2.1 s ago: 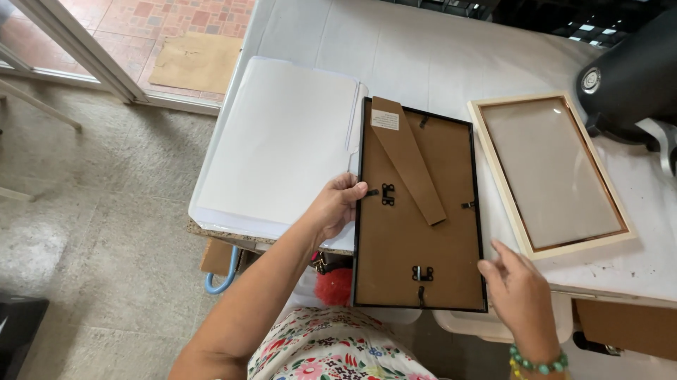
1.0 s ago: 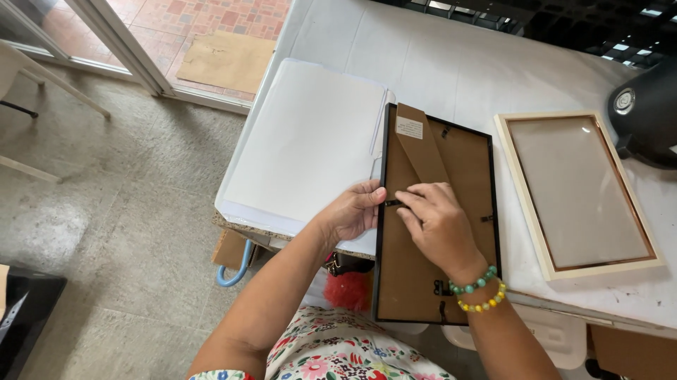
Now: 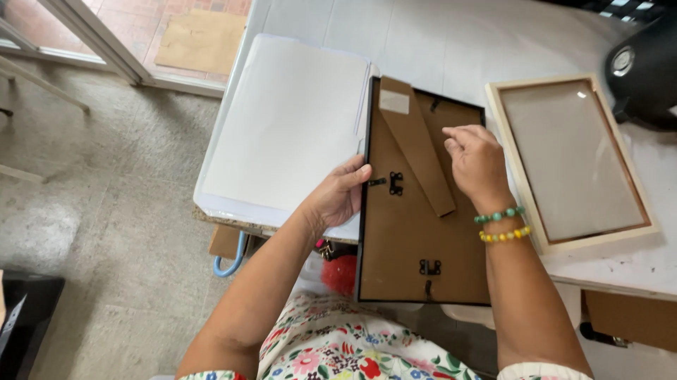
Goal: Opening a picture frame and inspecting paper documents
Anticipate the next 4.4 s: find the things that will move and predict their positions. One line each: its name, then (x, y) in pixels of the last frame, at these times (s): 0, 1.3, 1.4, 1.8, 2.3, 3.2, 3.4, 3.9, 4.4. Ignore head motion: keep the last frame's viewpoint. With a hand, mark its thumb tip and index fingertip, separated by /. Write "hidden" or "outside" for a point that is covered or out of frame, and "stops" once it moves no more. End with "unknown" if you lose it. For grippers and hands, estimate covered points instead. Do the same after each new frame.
black picture frame with brown backing: (427, 194) (418, 201) (418, 202) (416, 198) (412, 200) (413, 197) (413, 198) (413, 191) (416, 190)
left hand: (372, 166)/(382, 154) (368, 167)/(379, 158) (367, 168)/(377, 159) (370, 170)/(359, 145) (407, 141)/(404, 128) (444, 133)/(450, 134) (435, 110)/(443, 113) (392, 124)/(401, 117) (367, 156)/(370, 127)
right hand: (446, 141)/(443, 130) (439, 108)/(432, 106) (443, 108)/(434, 104) (461, 115)/(451, 99) (467, 105)/(460, 96) (465, 104)/(459, 96) (466, 104)/(459, 97) (469, 99)/(465, 91) (485, 188)/(485, 185)

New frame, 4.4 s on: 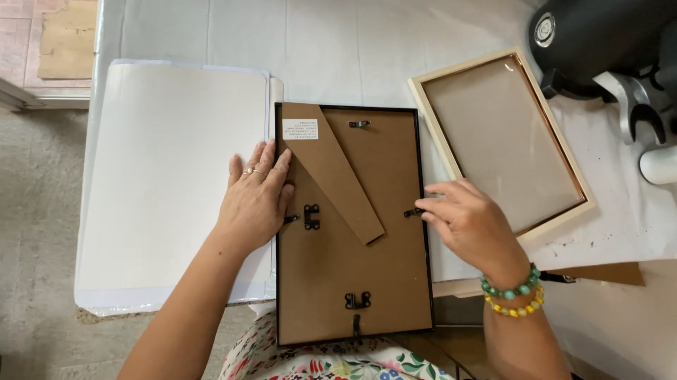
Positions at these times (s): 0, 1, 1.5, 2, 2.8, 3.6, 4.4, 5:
black picture frame with brown backing: (352, 216) (354, 210) (349, 200) (348, 197) (354, 187) stops
left hand: (290, 189)/(288, 153) (313, 181)/(324, 154) (413, 186)/(400, 179) (408, 179)/(402, 176) (276, 117)/(272, 92) stops
right hand: (422, 210)/(422, 205) (425, 215)/(423, 193) (421, 193)/(415, 176) (421, 192)/(414, 178) (422, 166)/(423, 158) (413, 172)/(408, 155) (293, 215)/(292, 200) (288, 217)/(287, 214)

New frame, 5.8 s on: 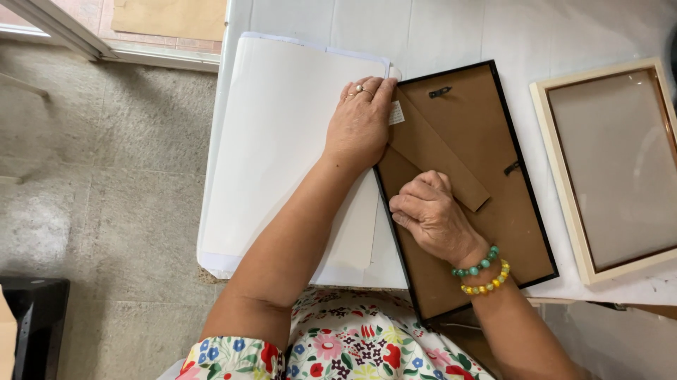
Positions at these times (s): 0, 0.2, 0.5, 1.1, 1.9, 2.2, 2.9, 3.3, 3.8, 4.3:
black picture frame with brown backing: (461, 186) (463, 185) (462, 184) (453, 186) (441, 172) (436, 190) (436, 193) (437, 195) (438, 198) (444, 209)
left hand: (388, 107)/(392, 81) (388, 108)/(392, 82) (389, 108)/(393, 81) (384, 106)/(392, 79) (416, 190)/(427, 167) (370, 276)/(380, 224) (375, 279)/(383, 216) (376, 282)/(385, 217) (394, 244)/(379, 202) (404, 242)/(377, 191)
right hand: (389, 212)/(392, 212) (391, 214)/(392, 213) (400, 209)/(397, 211) (542, 215)/(545, 199) (516, 260)/(526, 230) (457, 283)/(446, 267) (413, 291)/(414, 300) (427, 276)/(427, 283) (434, 208)/(428, 208) (375, 169)/(373, 162)

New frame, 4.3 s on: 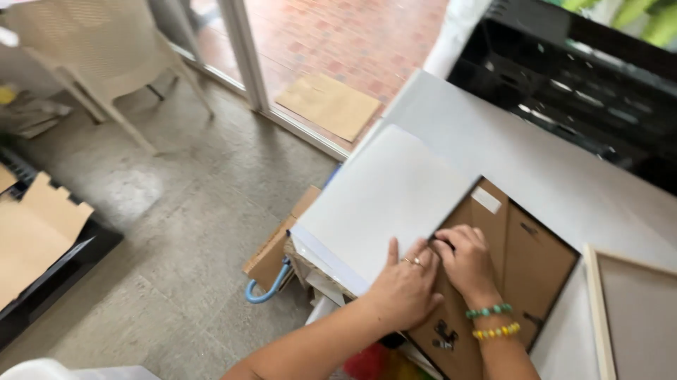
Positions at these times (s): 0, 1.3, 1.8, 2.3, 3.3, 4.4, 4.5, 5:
left hand: (444, 299)/(437, 250) (446, 296)/(437, 253) (446, 296)/(438, 248) (442, 304)/(435, 260) (442, 301)/(436, 258) (437, 243)/(434, 239) (438, 245)/(436, 237) (463, 245)/(468, 237)
right hand: (437, 242)/(438, 236) (440, 236)/(443, 236) (439, 236)/(439, 235) (462, 239)/(459, 236) (441, 241)/(436, 239) (469, 246)/(471, 234) stops

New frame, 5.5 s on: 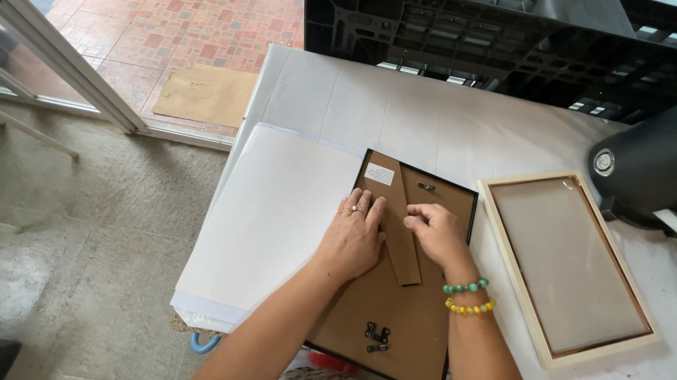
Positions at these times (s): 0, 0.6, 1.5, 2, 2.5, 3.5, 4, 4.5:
left hand: (383, 239)/(381, 201) (390, 246)/(384, 209) (389, 243)/(386, 205) (391, 238)/(383, 209) (409, 256)/(405, 232) (439, 293)/(438, 277) (444, 284)/(439, 277) (440, 300)/(436, 295)
right hand: (407, 219)/(407, 210) (443, 205)/(442, 192) (445, 203)/(446, 191) unknown

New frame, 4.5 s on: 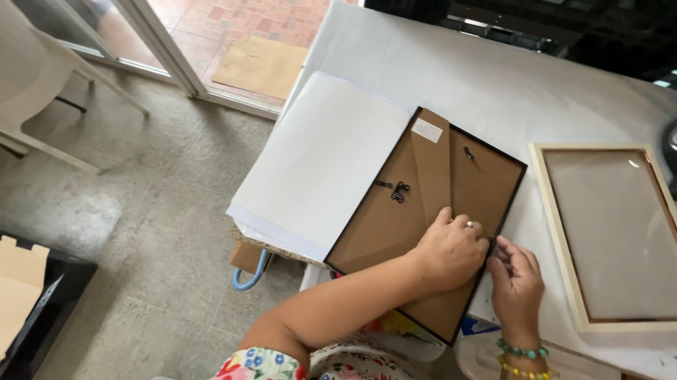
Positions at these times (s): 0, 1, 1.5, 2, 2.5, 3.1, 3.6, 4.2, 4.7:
black picture frame with brown backing: (434, 216) (440, 224) (443, 221) (446, 221) (440, 226) (444, 225) (444, 225) (443, 220) (450, 218)
left hand: (479, 250)/(475, 248) (364, 225)/(357, 228) (391, 227)/(390, 219) (388, 218)/(382, 218) (386, 221)/(393, 212) (386, 228)/(389, 218) (390, 230)/(391, 220) (397, 220)/(394, 201) (387, 213)/(397, 184)
right hand: (494, 258)/(501, 240) (507, 258)/(518, 238) (505, 258)/(523, 236) (507, 260)/(522, 237) (496, 244)/(496, 232) (395, 206)/(391, 203) (401, 204)/(398, 202) (426, 242)/(419, 240) (432, 286)/(433, 283)

